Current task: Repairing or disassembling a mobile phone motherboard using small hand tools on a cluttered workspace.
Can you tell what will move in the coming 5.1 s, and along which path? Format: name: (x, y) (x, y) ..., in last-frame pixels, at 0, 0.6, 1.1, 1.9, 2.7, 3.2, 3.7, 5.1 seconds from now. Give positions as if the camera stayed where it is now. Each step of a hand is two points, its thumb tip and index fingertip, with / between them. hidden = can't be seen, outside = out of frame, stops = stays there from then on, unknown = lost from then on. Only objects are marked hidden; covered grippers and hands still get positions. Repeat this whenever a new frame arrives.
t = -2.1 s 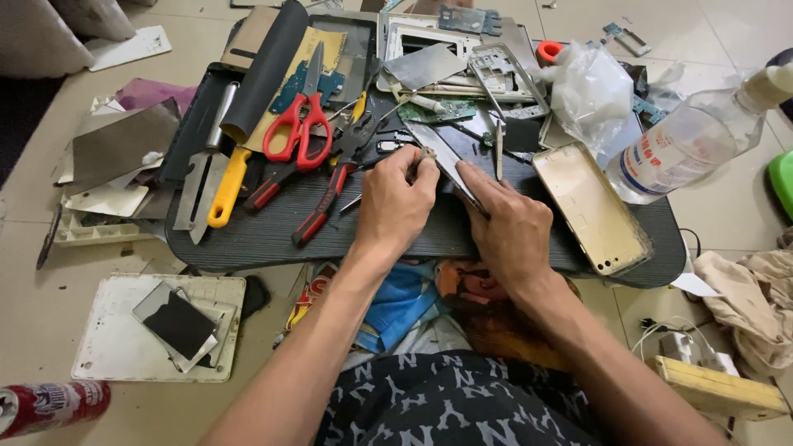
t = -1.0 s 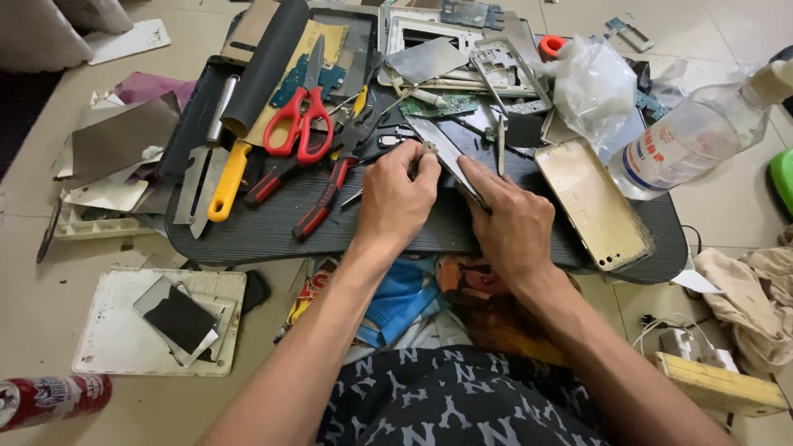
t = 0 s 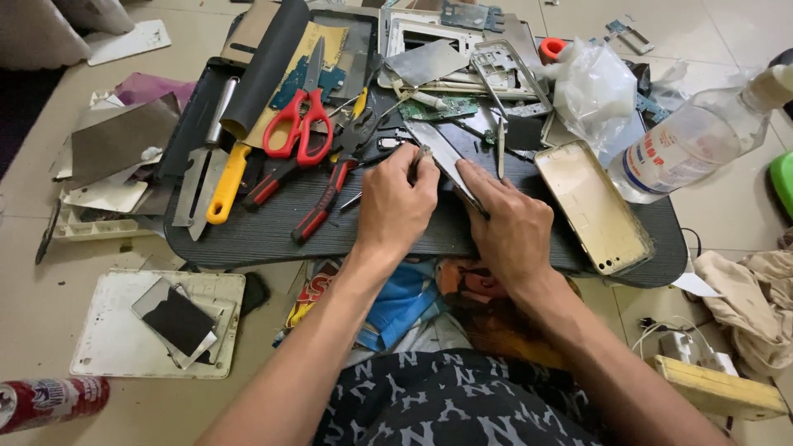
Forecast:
silver phone chassis: (451, 165) (450, 166) (452, 165) (452, 173) (484, 160) (481, 161) (463, 170) (453, 169)
small metal scraper blade: (425, 151) (425, 153) (424, 152) (412, 144) (388, 148) (435, 171) (433, 155) (443, 168)
left hand: (426, 162)/(431, 181) (427, 163)/(431, 181) (429, 161)/(439, 177) (421, 158)/(424, 153) (414, 162)/(414, 154) (449, 176)/(452, 165) (439, 167)/(441, 176) (450, 177)/(444, 205)
right hand: (465, 193)/(456, 158) (466, 196)/(455, 159) (466, 196)/(461, 158) (431, 203)/(454, 150) (491, 177)/(506, 153) (496, 177)/(498, 161) (472, 186)/(464, 165) (471, 192)/(458, 170)

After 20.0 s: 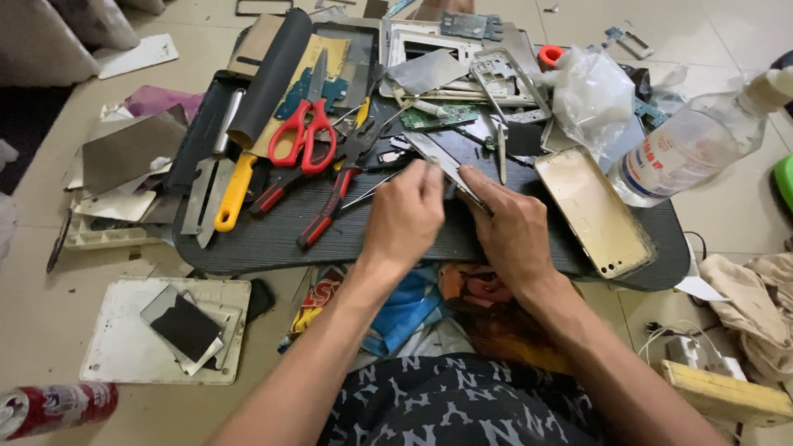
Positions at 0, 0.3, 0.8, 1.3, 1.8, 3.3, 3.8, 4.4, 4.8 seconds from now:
silver phone chassis: (451, 170) (451, 169) (452, 176) (450, 175) (448, 173) (484, 162) (462, 192) (463, 204) (457, 206)
small metal scraper blade: (432, 162) (443, 171) (404, 145) (405, 146) (414, 151) (404, 145) (384, 146) (386, 160) (413, 162)
left hand: (445, 174)/(444, 198) (449, 180)/(443, 204) (406, 155)/(412, 182) (412, 156)/(409, 182) (417, 159)/(416, 186) (407, 151)/(412, 178) (390, 149)/(400, 171) (392, 170)/(389, 182) (411, 169)/(409, 192)
right hand: (469, 194)/(458, 167) (469, 196)/(458, 170) (470, 199)/(462, 176) (467, 201)/(460, 178) (468, 200)/(462, 178) (533, 153)/(521, 185) (490, 173)/(509, 160) (474, 192)/(490, 169) (416, 219)/(442, 174)

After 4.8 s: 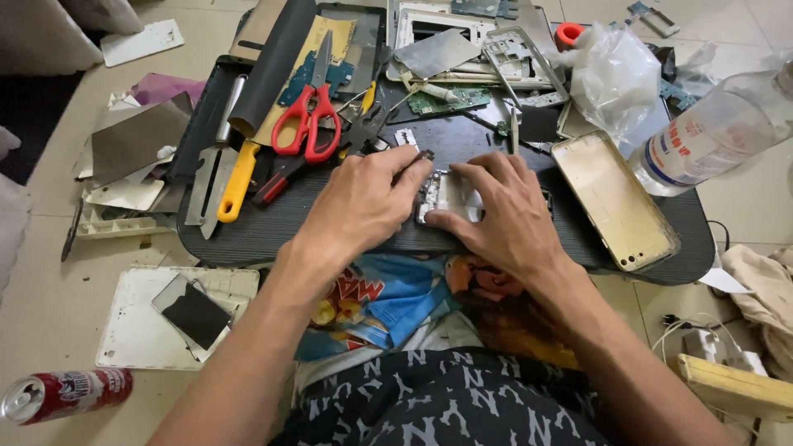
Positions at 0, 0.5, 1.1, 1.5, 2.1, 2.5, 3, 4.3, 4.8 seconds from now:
small metal scraper blade: (425, 156) (425, 165) (424, 165) (420, 167) (423, 164) (424, 168) (424, 166) (429, 172) (429, 174)
left hand: (423, 163)/(421, 187) (425, 177)/(430, 171) (421, 170)/(429, 168) (417, 173)/(426, 168) (421, 173)/(420, 171) (423, 175)/(422, 175) (421, 174)/(420, 173) (425, 179)/(424, 176) (423, 182)/(422, 182)

